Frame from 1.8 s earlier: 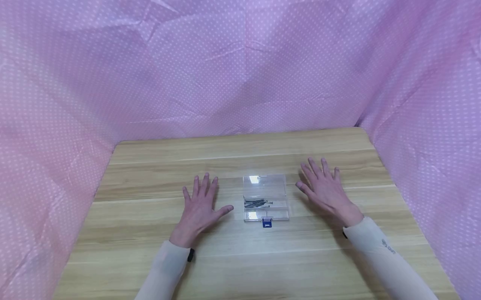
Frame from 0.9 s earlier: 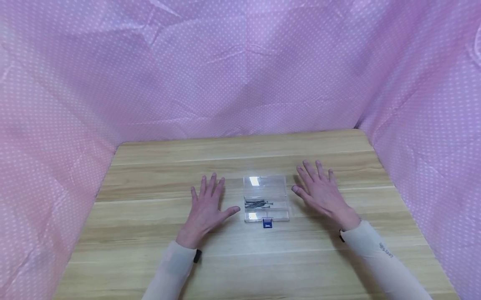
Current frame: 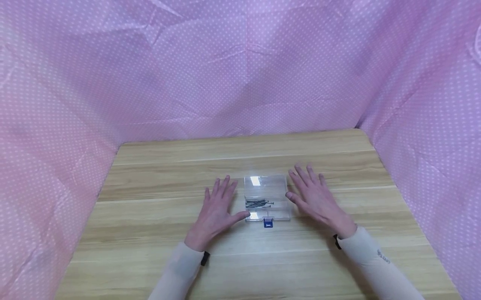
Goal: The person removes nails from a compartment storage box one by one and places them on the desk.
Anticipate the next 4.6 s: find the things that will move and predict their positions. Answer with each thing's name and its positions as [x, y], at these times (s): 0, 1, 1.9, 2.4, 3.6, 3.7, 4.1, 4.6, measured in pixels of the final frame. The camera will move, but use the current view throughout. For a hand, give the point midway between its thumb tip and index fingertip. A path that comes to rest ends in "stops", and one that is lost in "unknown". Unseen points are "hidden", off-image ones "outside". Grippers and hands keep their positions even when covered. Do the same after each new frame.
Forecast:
left hand: [240, 199] [249, 209] stops

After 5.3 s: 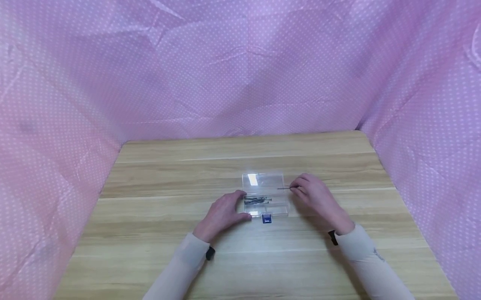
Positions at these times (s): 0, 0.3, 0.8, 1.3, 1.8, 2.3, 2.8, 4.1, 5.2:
metal nail: [286, 188] [292, 187] [298, 185] stops
right hand: [291, 190] [297, 189] [303, 188] [306, 188] [304, 186] [304, 186] [305, 186] [296, 188] [266, 201]

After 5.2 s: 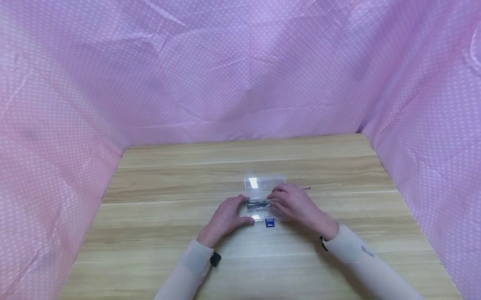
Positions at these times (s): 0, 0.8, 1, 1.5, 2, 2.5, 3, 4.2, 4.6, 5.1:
metal nail: hidden hidden hidden hidden hidden hidden [263, 200] [282, 197] [288, 195] [296, 192]
right hand: [269, 204] [259, 206] [259, 206] [259, 207] [260, 205] [262, 203] [268, 201] [287, 197] [293, 196] [301, 193]

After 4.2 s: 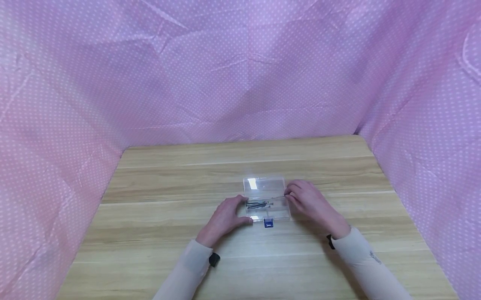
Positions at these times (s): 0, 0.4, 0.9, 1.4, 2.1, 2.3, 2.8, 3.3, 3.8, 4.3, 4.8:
metal nail: [280, 197] [286, 195] [294, 192] [298, 191] stops
right hand: [285, 197] [291, 196] [299, 193] [303, 192] [307, 191] [306, 191] [306, 190] [306, 191] [306, 191] [305, 191] [300, 189]

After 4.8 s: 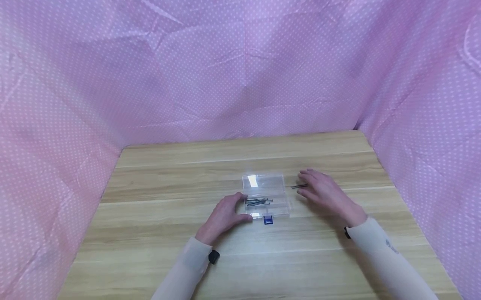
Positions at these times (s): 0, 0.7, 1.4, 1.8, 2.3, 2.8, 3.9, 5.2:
right hand: [299, 185] [284, 190] [267, 194] [258, 198] [254, 201] [252, 203] stops

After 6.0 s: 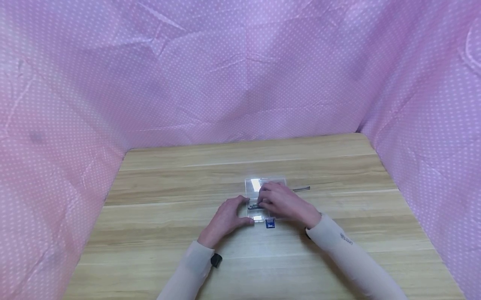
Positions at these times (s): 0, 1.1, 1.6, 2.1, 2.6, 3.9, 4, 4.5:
metal nail: hidden [261, 203] [265, 202] [274, 199] [282, 197] [298, 194] [299, 193] [303, 192]
right hand: [258, 207] [264, 205] [269, 205] [276, 202] [282, 199] [299, 196] [300, 196] [304, 195]

